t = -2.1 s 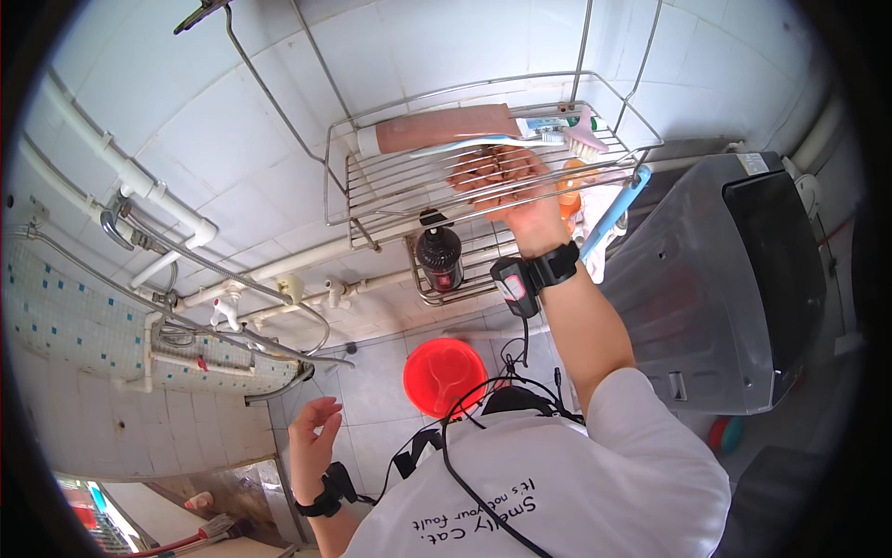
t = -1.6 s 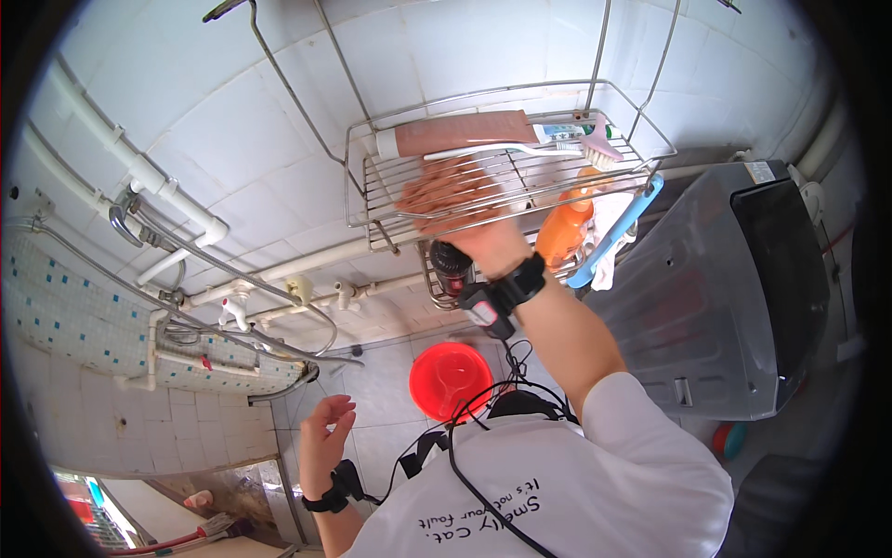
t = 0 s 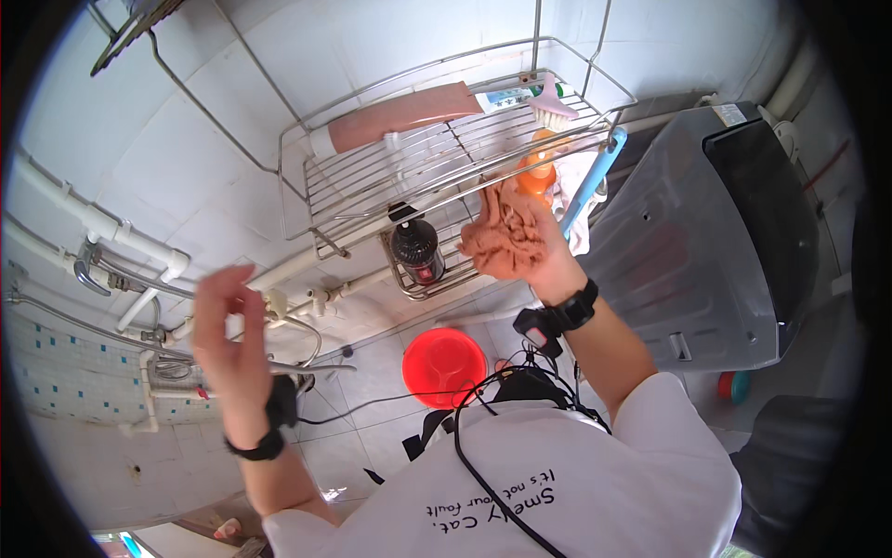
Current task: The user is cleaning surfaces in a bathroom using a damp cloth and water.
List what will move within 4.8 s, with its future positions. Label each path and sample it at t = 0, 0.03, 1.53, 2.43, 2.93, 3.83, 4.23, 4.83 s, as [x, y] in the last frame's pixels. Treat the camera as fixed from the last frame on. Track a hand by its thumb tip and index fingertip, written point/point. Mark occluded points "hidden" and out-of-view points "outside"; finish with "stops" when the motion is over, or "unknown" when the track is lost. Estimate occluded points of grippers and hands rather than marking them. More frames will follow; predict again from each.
orange cleaning cloth: [502, 237] [494, 231] [447, 191] [473, 206] [463, 187] [463, 211] [508, 274] [470, 285]
blue and white toothbrush: [397, 163] [397, 163] hidden [381, 116] [423, 138] stops
left hand: [247, 296]/[246, 269] [243, 287]/[245, 258] [351, 155]/[347, 149] [255, 112]/[254, 105] [275, 181]/[275, 164] [263, 446]/[259, 441] [282, 430]/[274, 422] [300, 404]/[294, 395]
right hand: [513, 194]/[489, 186] [510, 185]/[485, 177] [455, 147]/[440, 155] [489, 158]/[470, 151] [495, 144]/[456, 145] [476, 162]/[440, 158] [502, 251]/[497, 247] [457, 286]/[460, 273]

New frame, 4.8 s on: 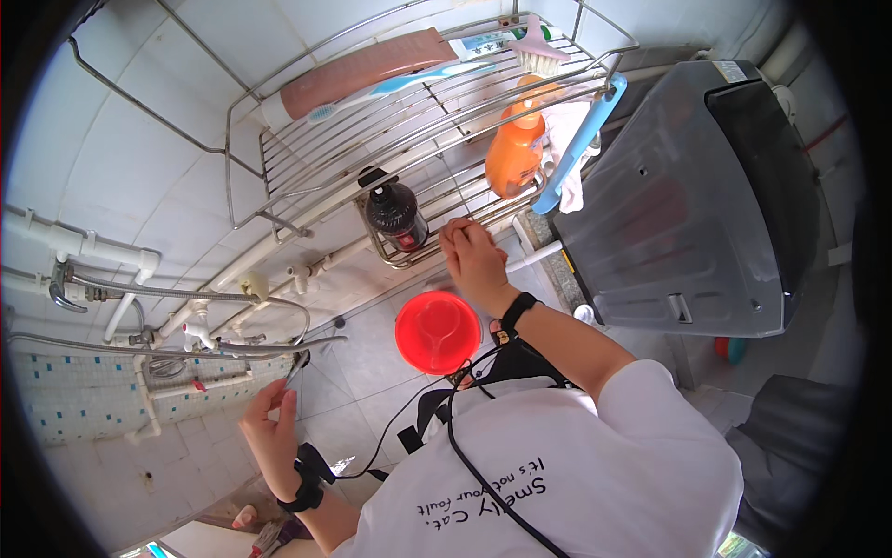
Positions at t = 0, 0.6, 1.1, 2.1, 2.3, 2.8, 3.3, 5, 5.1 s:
orange cleaning cloth: [454, 248] [501, 246] [443, 215] [425, 224] [379, 257] [459, 233] [536, 258] [416, 189] [414, 197]
left hand: [285, 393]/[278, 383] [302, 393]/[296, 383] [313, 428]/[306, 421] [307, 447]/[300, 438] [311, 448]/[303, 438] [314, 432]/[305, 422] [344, 353]/[343, 335] [326, 392]/[322, 370] [326, 392]/[321, 370]
right hand: [441, 250]/[443, 236] [517, 224]/[507, 224] [463, 206]/[446, 204] [413, 213]/[395, 216] [391, 227]/[373, 234] [475, 205]/[457, 204] [541, 227]/[517, 239] [442, 121]/[403, 117] [440, 124]/[397, 123]

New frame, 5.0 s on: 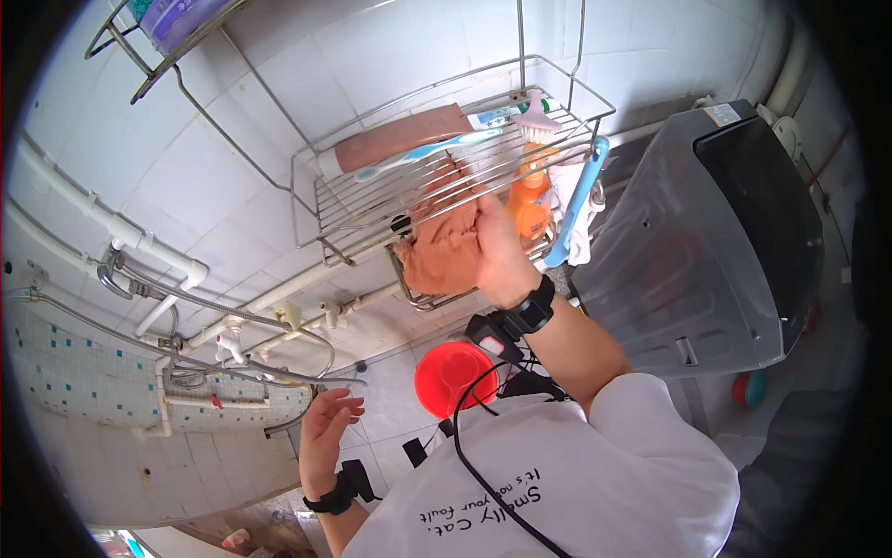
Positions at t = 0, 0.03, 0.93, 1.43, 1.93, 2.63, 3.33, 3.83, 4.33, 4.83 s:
orange cleaning cloth: [443, 237] [441, 244] [477, 191] [502, 181] [573, 150] [470, 183] [482, 286] [398, 201] [572, 202] [523, 184]
left hand: [349, 407]/[348, 388] [348, 407]/[347, 388] [358, 391]/[358, 372] [353, 405]/[348, 387] [356, 411]/[353, 393] [358, 411]/[354, 394] [365, 406]/[361, 387] [373, 400]/[368, 379] [362, 415]/[355, 397] [372, 412]/[364, 391]
right hand: [466, 181]/[435, 177] [465, 184]/[430, 182] [485, 226]/[481, 192] [513, 202]/[507, 180] [576, 173]/[576, 156] [494, 209]/[477, 185] [473, 256]/[449, 210] [427, 233]/[404, 196] [567, 198]/[579, 175] [535, 196]/[536, 168]

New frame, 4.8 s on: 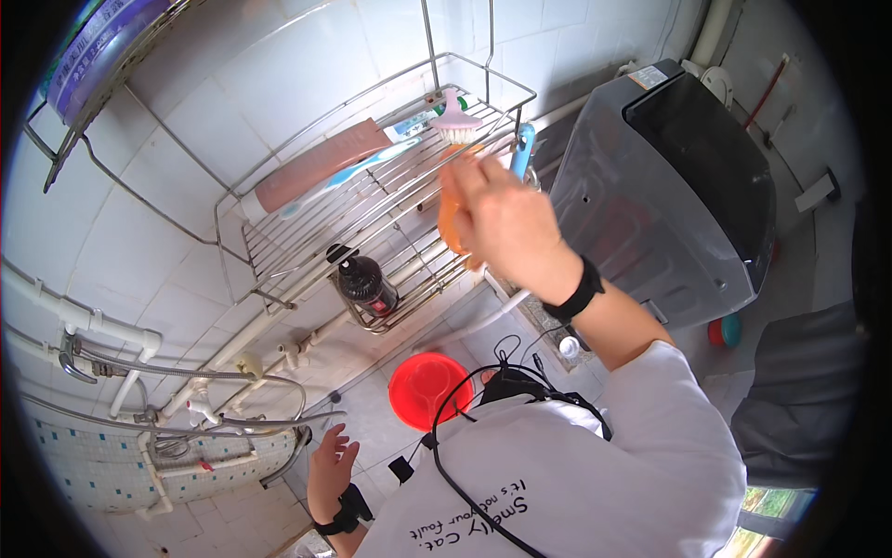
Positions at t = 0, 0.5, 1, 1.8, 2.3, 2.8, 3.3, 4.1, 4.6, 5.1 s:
orange cleaning cloth: [454, 188] [393, 199] [424, 349] [444, 336] [284, 205] [330, 214] [357, 195] [288, 184] [357, 227] [332, 289]
left hand: [354, 444]/[341, 424] [354, 439]/[341, 420] [332, 373]/[319, 326] [344, 363]/[328, 337] [303, 438]/[303, 431] [304, 442]/[304, 435] [304, 433]/[303, 426] [311, 455]/[309, 449] [321, 441]/[318, 434] [329, 436]/[322, 425]
right hand: [469, 198]/[465, 170] [416, 238]/[404, 206] [430, 296]/[390, 278] [468, 298]/[415, 279] [298, 198]/[263, 213] [325, 216]/[326, 215] [355, 185]/[354, 184] [271, 174]/[269, 178] [372, 231]/[346, 212] [350, 316]/[329, 304]

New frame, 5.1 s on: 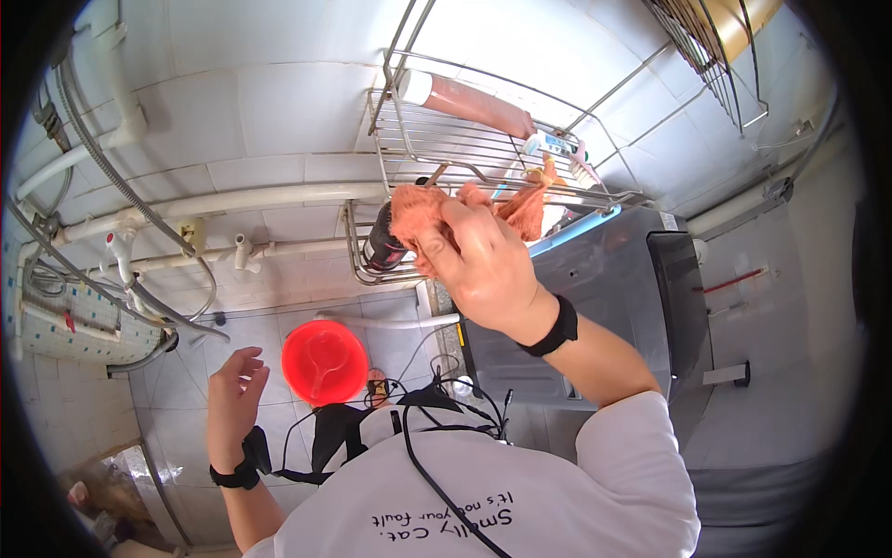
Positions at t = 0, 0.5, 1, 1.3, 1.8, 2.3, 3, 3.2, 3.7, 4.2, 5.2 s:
orange cleaning cloth: [439, 216] [525, 209] [591, 231] [594, 244] [584, 207] [580, 135] [640, 122] [625, 170] [584, 40] outside [435, 4]
left hand: [260, 366]/[255, 349] [260, 382]/[254, 362] [275, 375]/[269, 350] [290, 376]/[284, 348] [319, 371]/[307, 342] [321, 372]/[305, 343] [311, 361]/[297, 328] [295, 369]/[282, 336] [271, 388]/[257, 359] [258, 408]/[240, 381] [249, 409]/[232, 383]
right hand: [434, 252]/[430, 228] [524, 227]/[536, 196] [600, 227]/[612, 212] [609, 234]/[616, 219] [587, 197]/[589, 180] [586, 131]/[581, 110] [644, 126]/[644, 109] [631, 156]/[628, 144] [632, 16]/outside outside outside

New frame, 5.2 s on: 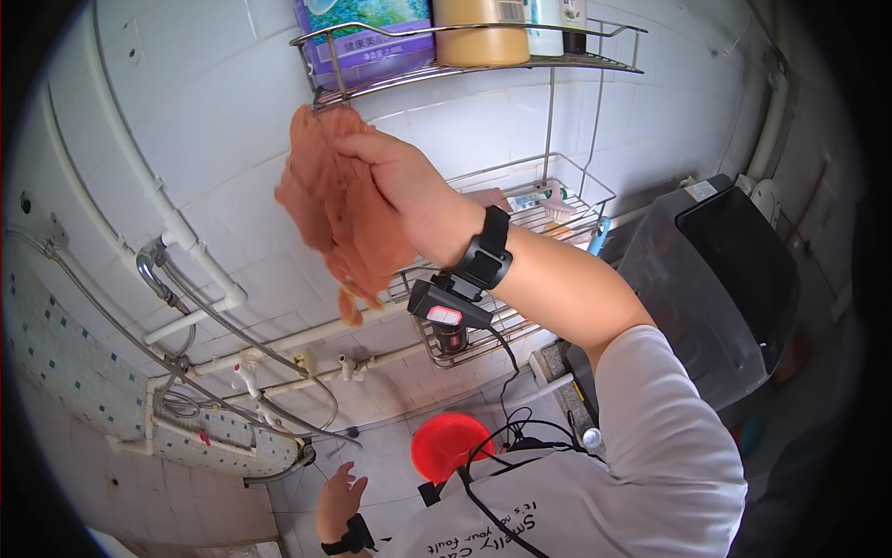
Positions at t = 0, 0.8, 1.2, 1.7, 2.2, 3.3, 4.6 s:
orange cleaning cloth: [339, 199] [556, 150] [554, 145] [540, 73] [391, 122] [422, 87] [612, 75]
left hand: [365, 480]/[351, 463] [362, 468]/[348, 452] [365, 458]/[351, 440] [378, 457]/[364, 438] [372, 463]/[360, 447] [378, 458]/[364, 441] [380, 467]/[364, 452]
right hand: [347, 127]/[317, 136] [574, 89]/[543, 83] [575, 77]/[546, 71] [543, 91]/[550, 67] [401, 137]/[399, 96] [416, 26]/outside [616, 48]/[597, 31]

